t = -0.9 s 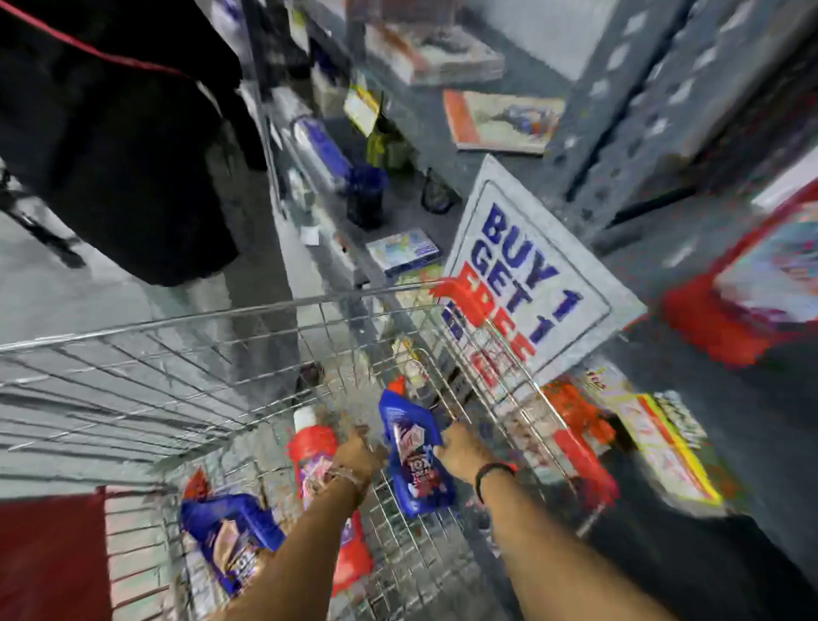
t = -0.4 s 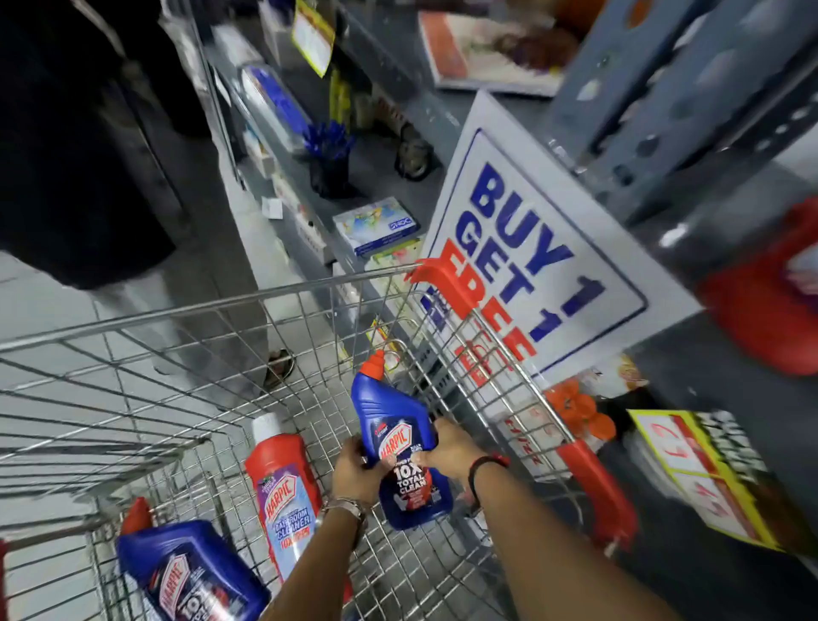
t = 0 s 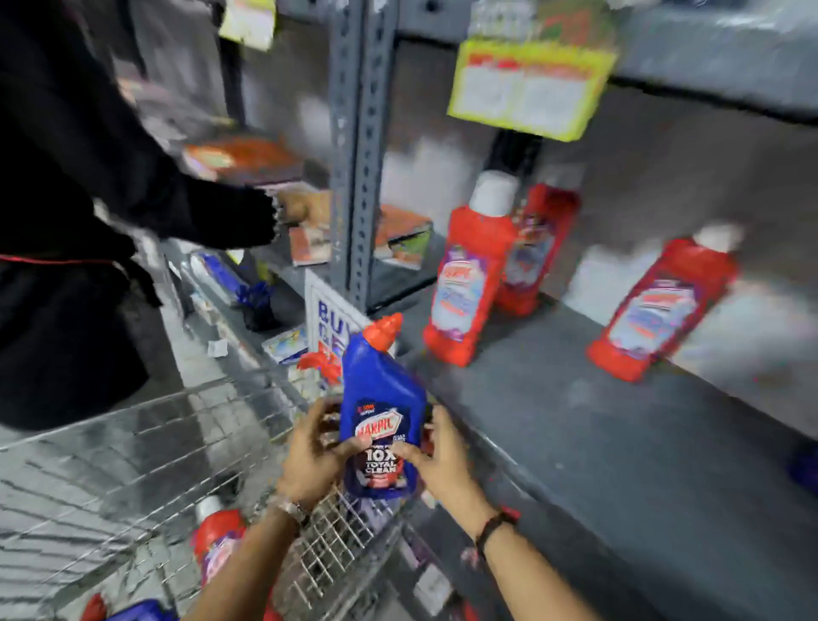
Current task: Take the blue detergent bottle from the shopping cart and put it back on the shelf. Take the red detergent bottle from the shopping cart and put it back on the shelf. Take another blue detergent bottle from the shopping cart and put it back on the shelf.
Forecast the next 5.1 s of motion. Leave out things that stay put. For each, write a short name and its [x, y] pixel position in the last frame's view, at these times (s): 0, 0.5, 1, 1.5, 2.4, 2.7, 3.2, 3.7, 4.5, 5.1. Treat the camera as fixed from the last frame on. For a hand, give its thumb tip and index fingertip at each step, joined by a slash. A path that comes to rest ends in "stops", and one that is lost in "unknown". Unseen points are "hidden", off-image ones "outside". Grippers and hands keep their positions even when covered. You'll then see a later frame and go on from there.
blue Harpic bottle with orange cap: [381, 416] outside outside stops
red Harpic bottle with white cap: [222, 547] [222, 547] [222, 547] [229, 578] [445, 366] [610, 366] [616, 351] [666, 402] [761, 498] [761, 498]
blue Harpic bottle with orange cap: [137, 611] [137, 611] [137, 611] [137, 611] [137, 611] [137, 611] [137, 611] outside [231, 478] outside
left hand: [386, 446]/[372, 404] [792, 544]/[779, 488] [405, 471]/[397, 446] [231, 574]/[215, 590] [459, 409]/[437, 354] [602, 398]/[577, 346] [430, 405]/[413, 370] outside [230, 508]/[200, 475] outside
right hand: [409, 449]/[426, 413] outside [480, 463]/[478, 433] [239, 575]/[255, 563] [473, 420]/[484, 379] [610, 410]/[633, 373] [524, 407]/[529, 393] [177, 608]/[190, 585] [250, 514]/[272, 469] outside

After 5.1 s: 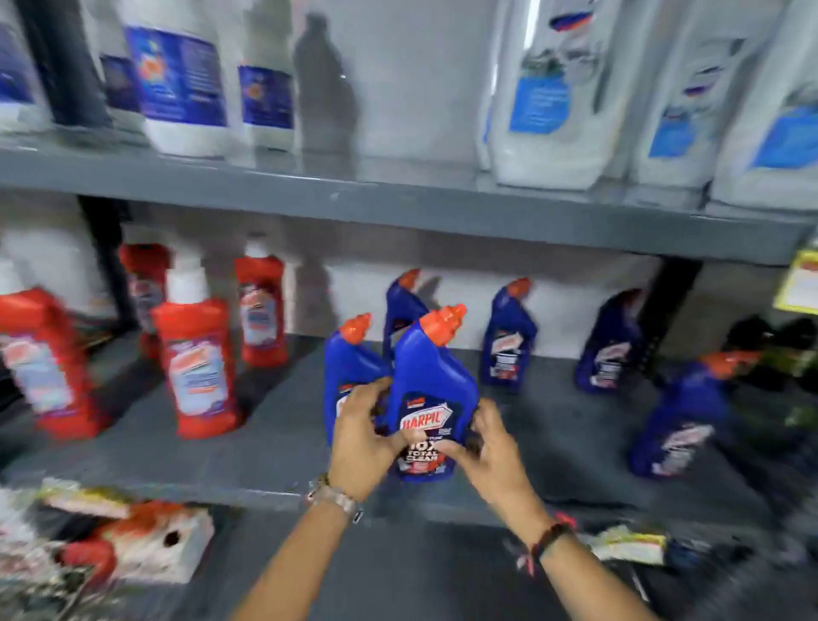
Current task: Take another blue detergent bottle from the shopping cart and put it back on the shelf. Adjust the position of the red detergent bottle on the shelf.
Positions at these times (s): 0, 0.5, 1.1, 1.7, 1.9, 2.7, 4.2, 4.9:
blue Harpic bottle with orange cap: [351, 379] [351, 379] [351, 379] [351, 379] [351, 379] [387, 389] [412, 393] [412, 393]
blue Harpic bottle with orange cap: [429, 397] [476, 397] [514, 403] [524, 407] [525, 406] [534, 426] stops
left hand: [422, 436]/[398, 383] [466, 439]/[445, 398] [506, 455]/[484, 428] [512, 459]/[489, 430] [510, 461]/[491, 429] [381, 446]/[367, 423] [191, 431]/[194, 411] [192, 445]/[186, 414]
right hand: [433, 444]/[451, 409] [475, 448]/[494, 405] [517, 462]/[530, 435] [528, 463]/[541, 440] [532, 465]/[549, 434] [397, 445]/[408, 420] [211, 437]/[230, 412] [199, 444]/[225, 420]

